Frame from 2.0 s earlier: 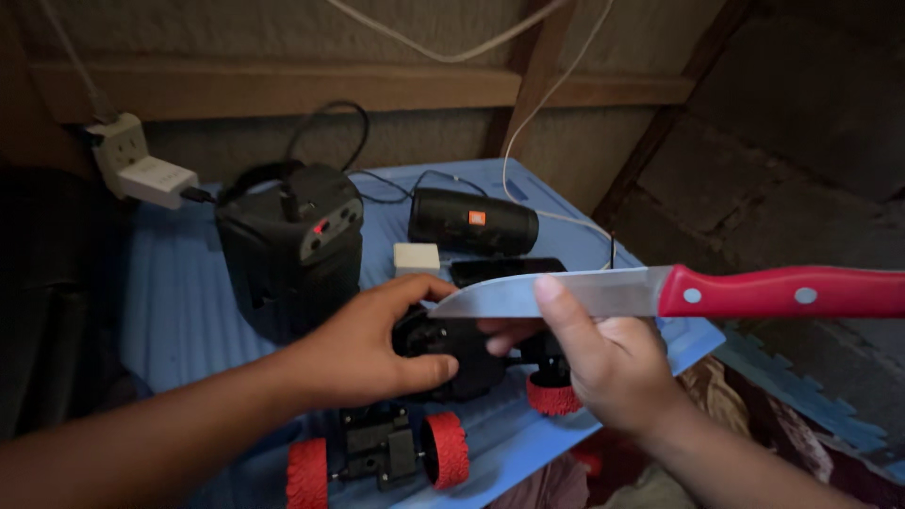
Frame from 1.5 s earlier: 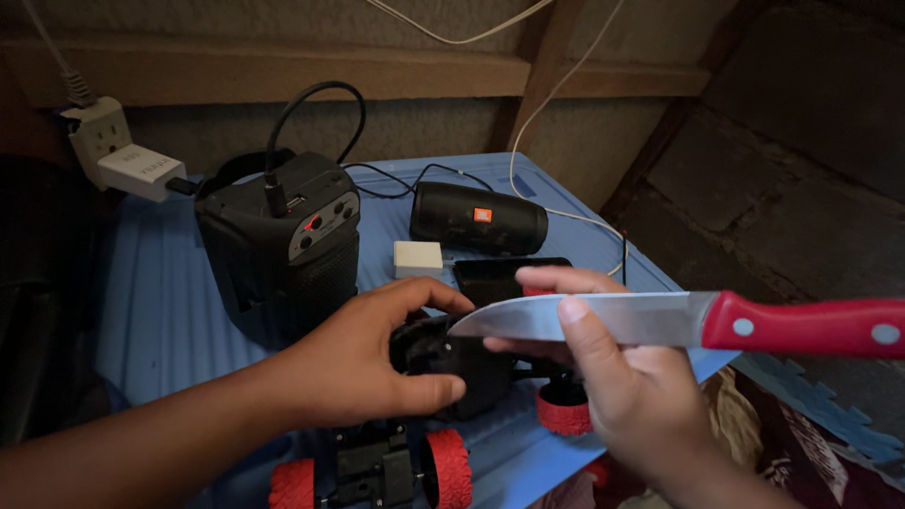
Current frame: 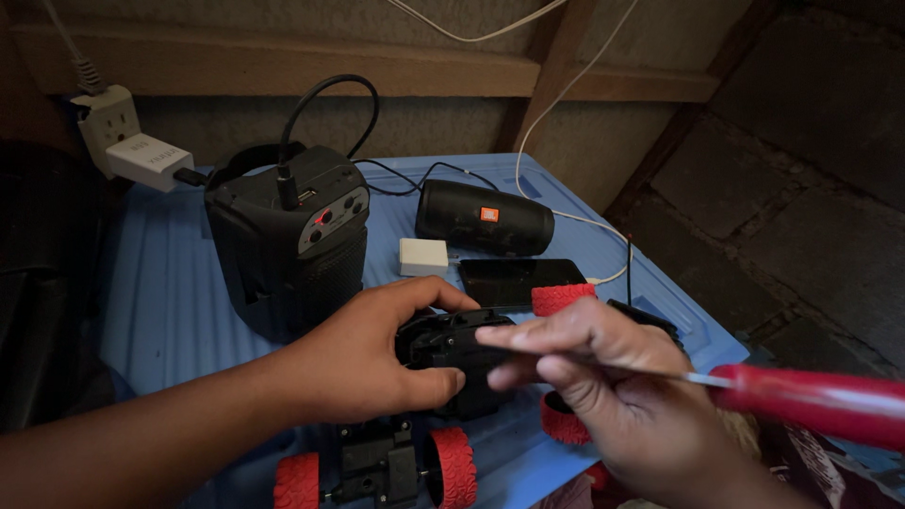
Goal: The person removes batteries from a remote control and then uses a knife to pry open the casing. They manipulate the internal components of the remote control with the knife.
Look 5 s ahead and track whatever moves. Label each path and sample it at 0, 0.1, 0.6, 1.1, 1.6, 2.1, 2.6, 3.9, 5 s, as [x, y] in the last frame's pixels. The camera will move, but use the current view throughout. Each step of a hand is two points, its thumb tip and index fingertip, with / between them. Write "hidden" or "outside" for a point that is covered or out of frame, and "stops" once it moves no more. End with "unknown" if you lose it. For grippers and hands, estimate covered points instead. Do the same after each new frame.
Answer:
red-handled kitchen knife: [718, 382] [717, 370] [705, 294] [684, 253] [654, 236] [644, 261] [677, 318] [677, 243] [672, 298]
right hand: [550, 364]/[521, 353] [549, 367]/[523, 357] [544, 310]/[505, 316] [569, 282]/[521, 302] [547, 289]/[502, 299] [540, 324]/[515, 321] [515, 324]/[501, 337] [535, 303]/[508, 300] [528, 308]/[502, 322]

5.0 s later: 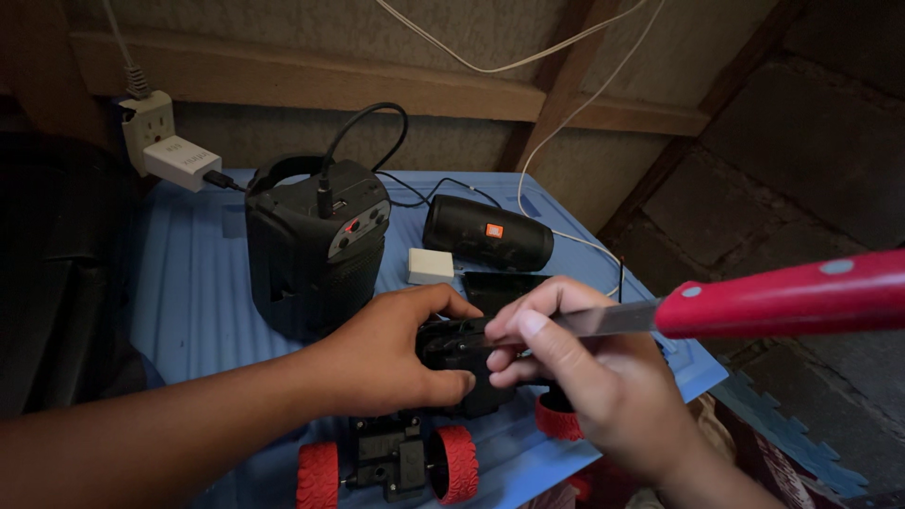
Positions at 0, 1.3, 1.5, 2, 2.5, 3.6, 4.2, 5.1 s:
red-handled kitchen knife: [662, 315] [681, 289] [662, 285] [677, 333] [685, 335] [664, 314] [721, 239] [472, 367]
black toy car chassis with red wheels: [484, 368] [485, 369] [486, 368] [486, 365] [488, 366] [486, 364] [488, 365] [482, 389]
right hand: [534, 318]/[508, 330] [560, 298]/[535, 308] [550, 313]/[542, 314] [547, 330]/[535, 340] [550, 338]/[549, 319] [540, 338]/[537, 326] [601, 274]/[572, 290] [512, 360]/[470, 338]

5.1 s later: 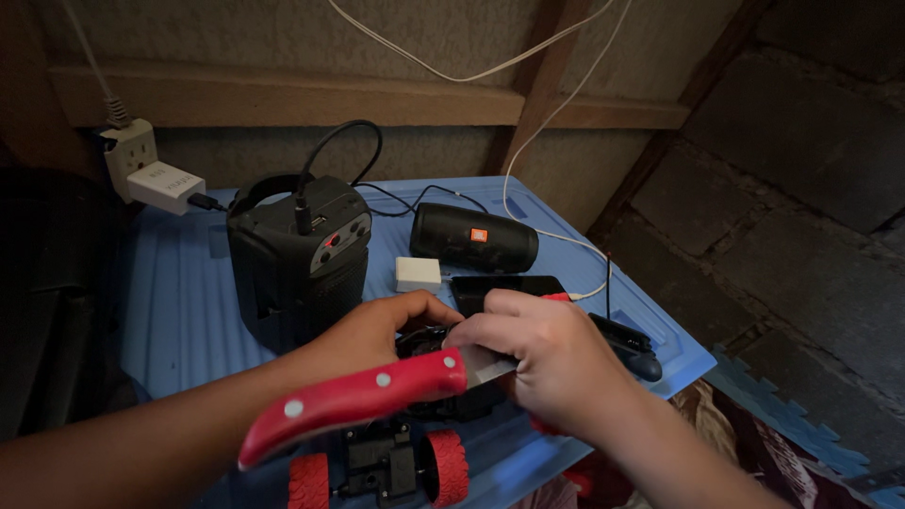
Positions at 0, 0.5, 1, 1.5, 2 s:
red-handled kitchen knife: [455, 370] [445, 365] [479, 277] [531, 282] [495, 335]
black toy car chassis with red wheels: [471, 392] [471, 389] [478, 372] [487, 383] [487, 385]
right hand: [498, 361]/[455, 343] [498, 352]/[452, 335] [488, 320]/[492, 303] [548, 287]/[547, 293] [533, 296]/[528, 293]

